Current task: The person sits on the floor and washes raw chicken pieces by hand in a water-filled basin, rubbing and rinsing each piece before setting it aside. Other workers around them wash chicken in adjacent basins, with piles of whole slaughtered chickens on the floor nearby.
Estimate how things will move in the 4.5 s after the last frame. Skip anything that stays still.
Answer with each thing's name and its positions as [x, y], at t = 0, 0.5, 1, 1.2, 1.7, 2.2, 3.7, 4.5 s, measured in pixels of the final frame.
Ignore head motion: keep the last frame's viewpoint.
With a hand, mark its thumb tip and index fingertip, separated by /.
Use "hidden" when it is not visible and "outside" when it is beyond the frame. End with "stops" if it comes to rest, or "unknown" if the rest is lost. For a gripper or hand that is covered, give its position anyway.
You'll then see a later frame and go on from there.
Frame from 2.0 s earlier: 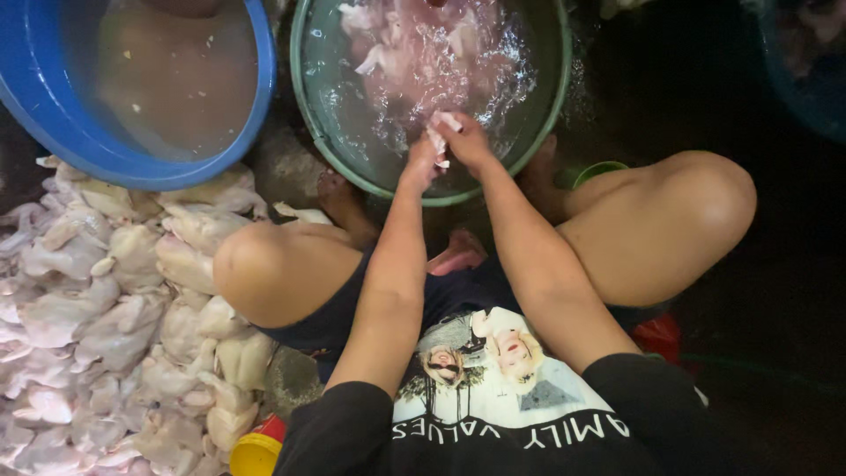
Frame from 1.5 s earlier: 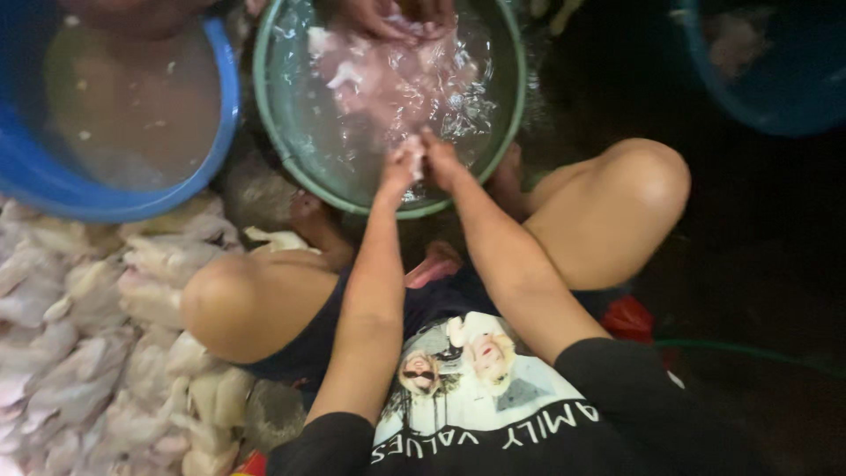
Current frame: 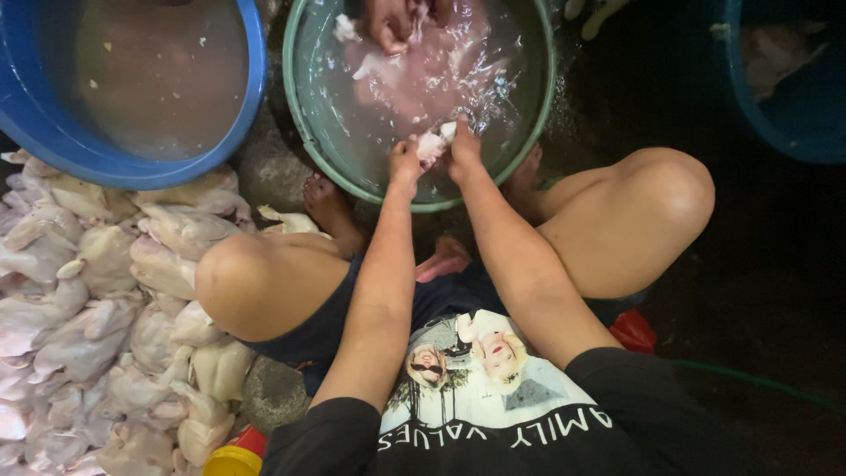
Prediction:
raw chicken wing: [434, 143] [437, 132] [420, 152] [421, 167] [423, 151] [419, 145] [447, 142] [450, 130]
left hand: [418, 122]/[427, 131] [443, 129]/[444, 132] [424, 123]/[424, 121] [428, 136]/[430, 131] [406, 138]/[406, 129] [399, 137]/[405, 133] [445, 133]/[450, 122] [437, 124]/[441, 124]
right hand: [462, 104]/[441, 115] [451, 101]/[439, 108] [413, 124]/[402, 128] [421, 135]/[420, 116] [419, 111]/[403, 115] [409, 124]/[419, 129] [456, 107]/[446, 119] [426, 120]/[425, 125]

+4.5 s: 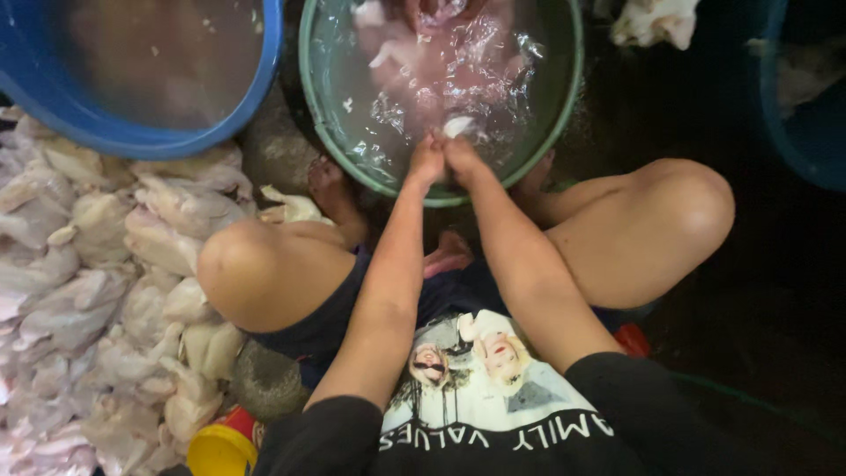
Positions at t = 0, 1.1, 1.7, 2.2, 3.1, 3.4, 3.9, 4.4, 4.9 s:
raw chicken wing: [455, 130] [455, 144] [463, 133] [464, 138] [447, 125] [425, 135] [439, 139] [442, 124] [443, 137]
left hand: [442, 122]/[446, 122] [446, 125]/[449, 123] [446, 123]/[452, 126] [454, 124]/[456, 128] [457, 125]/[459, 129] [400, 116]/[409, 109] [418, 120]/[426, 120] [457, 120]/[446, 122] [415, 109]/[437, 111]
right hand: [430, 117]/[430, 122] [459, 108]/[450, 116] [484, 91]/[479, 88] [477, 94]/[466, 103] [435, 118]/[428, 125] [531, 87]/[503, 88] [485, 106]/[464, 123] [471, 99]/[453, 124] [467, 100]/[451, 118]

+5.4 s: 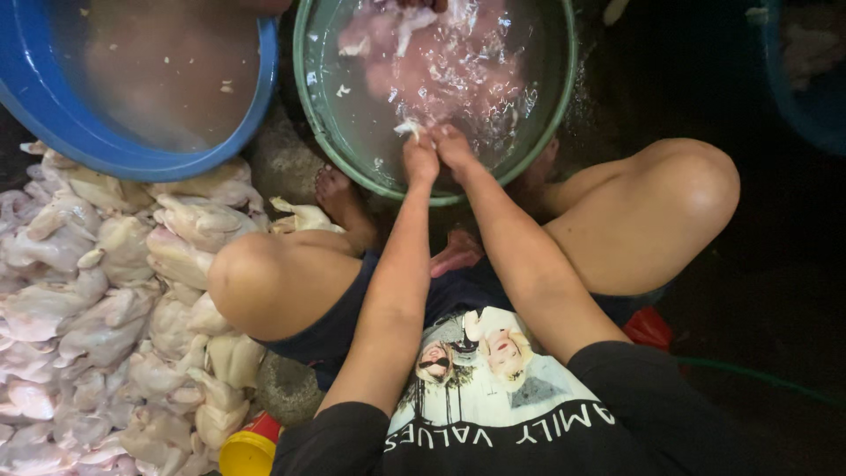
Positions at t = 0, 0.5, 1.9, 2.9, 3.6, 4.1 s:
raw chicken wing: [414, 131] [437, 133] hidden hidden hidden hidden
raw chicken piece: hidden hidden hidden [424, 173] [443, 168] [438, 166]
left hand: [427, 111]/[430, 121] [421, 102]/[438, 113] [502, 175]/[497, 145] [406, 144]/[419, 144] [428, 130]/[417, 146] [454, 137]/[449, 146]
right hand: [423, 106]/[415, 120] [449, 90]/[450, 91] [530, 37]/[538, 19] [430, 155]/[431, 147] [462, 119]/[463, 124] [438, 152]/[437, 174]

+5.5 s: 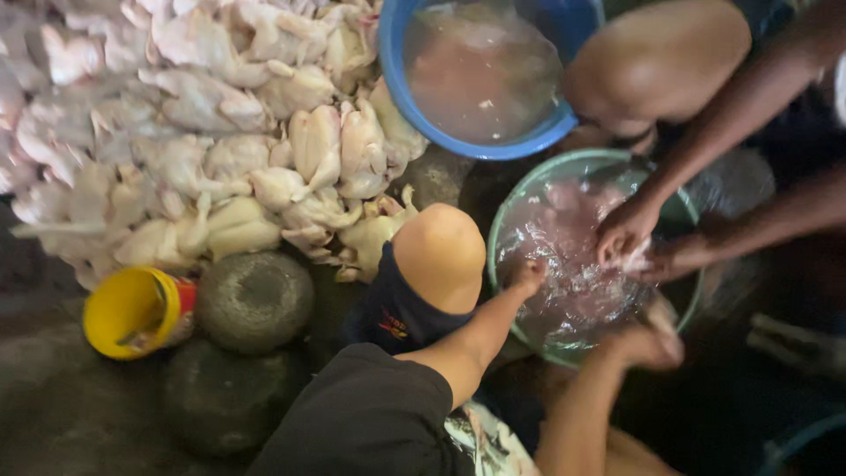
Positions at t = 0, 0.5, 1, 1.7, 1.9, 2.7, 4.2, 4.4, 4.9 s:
raw chicken piece: hidden hidden hidden [560, 316] [571, 323] [549, 311] [527, 310] [520, 309] [535, 297]
left hand: [561, 255]/[551, 256] [716, 285]/[683, 257] [624, 325]/[602, 322] [584, 315]/[563, 308] [566, 298]/[550, 293] [564, 289]/[563, 303] [547, 288]/[543, 289] [528, 271]/[515, 266] [544, 269]/[543, 283]
right hand: [662, 314]/[663, 316] [643, 233]/[614, 249] [551, 265]/[546, 265] [581, 305]/[578, 301] [593, 322]/[591, 317] [575, 309]/[563, 312] [549, 303]/[547, 294] [543, 307]/[531, 307] [539, 302]/[564, 289]

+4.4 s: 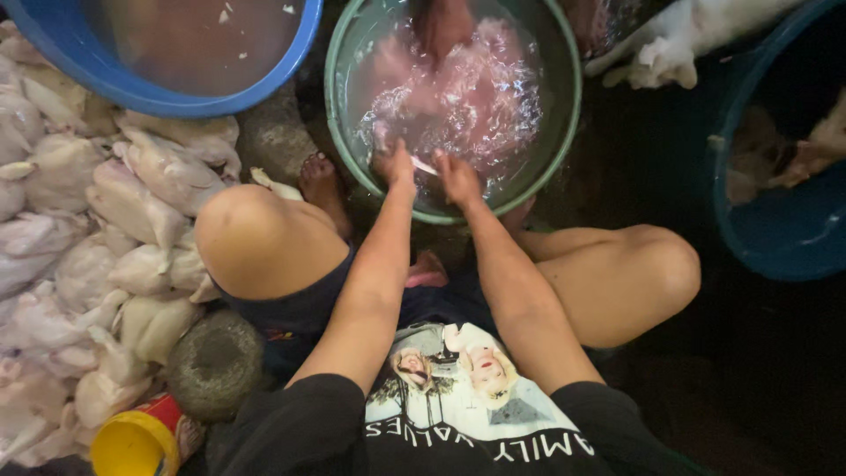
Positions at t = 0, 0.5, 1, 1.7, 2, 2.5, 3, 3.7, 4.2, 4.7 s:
raw chicken piece: [423, 165] [420, 145] [432, 156] [560, 136] [688, 170] hidden hidden hidden hidden hidden
raw chicken piece: hidden hidden hidden hidden hidden [455, 154] [427, 143] [404, 171] [415, 184] [415, 179]
left hand: [402, 126]/[392, 130] [409, 112]/[425, 125] [444, 133]/[437, 127] [448, 143]/[425, 121] [456, 180]/[448, 155] [476, 155]/[469, 139] [447, 146]/[447, 141] [404, 126]/[415, 130] [328, 124]/[353, 112] [432, 148]/[426, 148]
right hand: [436, 147]/[433, 155] [421, 147]/[435, 116] [433, 140]/[428, 141] [589, 138]/[612, 122] [640, 152]/[668, 166] [483, 100]/[497, 87] [435, 119]/[425, 129] [390, 160]/[384, 156] [424, 169]/[423, 169] [421, 157]/[422, 164]

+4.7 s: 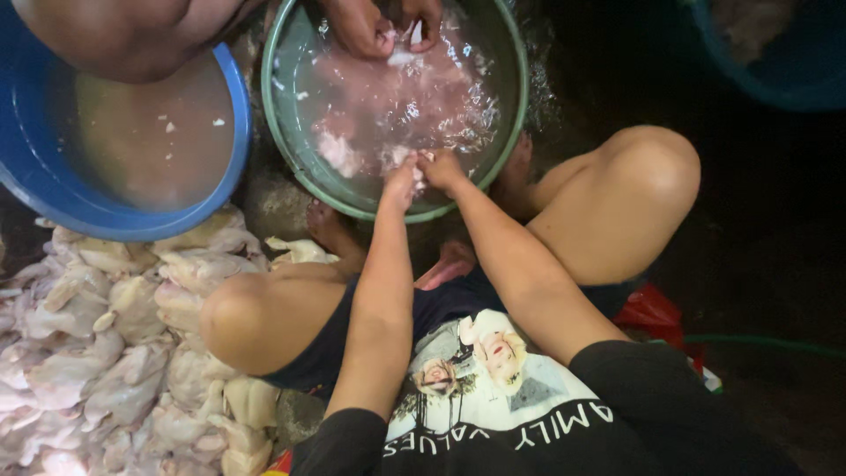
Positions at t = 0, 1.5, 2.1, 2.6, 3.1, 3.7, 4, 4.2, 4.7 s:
raw chicken piece: [411, 167] [398, 157] [406, 169] [410, 162] [396, 155] [388, 161] [412, 163] [420, 162] [413, 155]
left hand: [411, 132]/[409, 135] [406, 136]/[391, 123] [412, 138]/[407, 134] [425, 144]/[413, 133] [400, 127]/[398, 120] [379, 128]/[387, 138] [407, 114]/[395, 118] [412, 117]/[408, 123] [391, 119]/[396, 116]
right hand: [406, 145]/[411, 151] [401, 146]/[402, 133] [401, 149]/[401, 137] [421, 141]/[418, 135] [401, 129]/[399, 133] [374, 139]/[377, 137] [397, 139]/[390, 146] stops

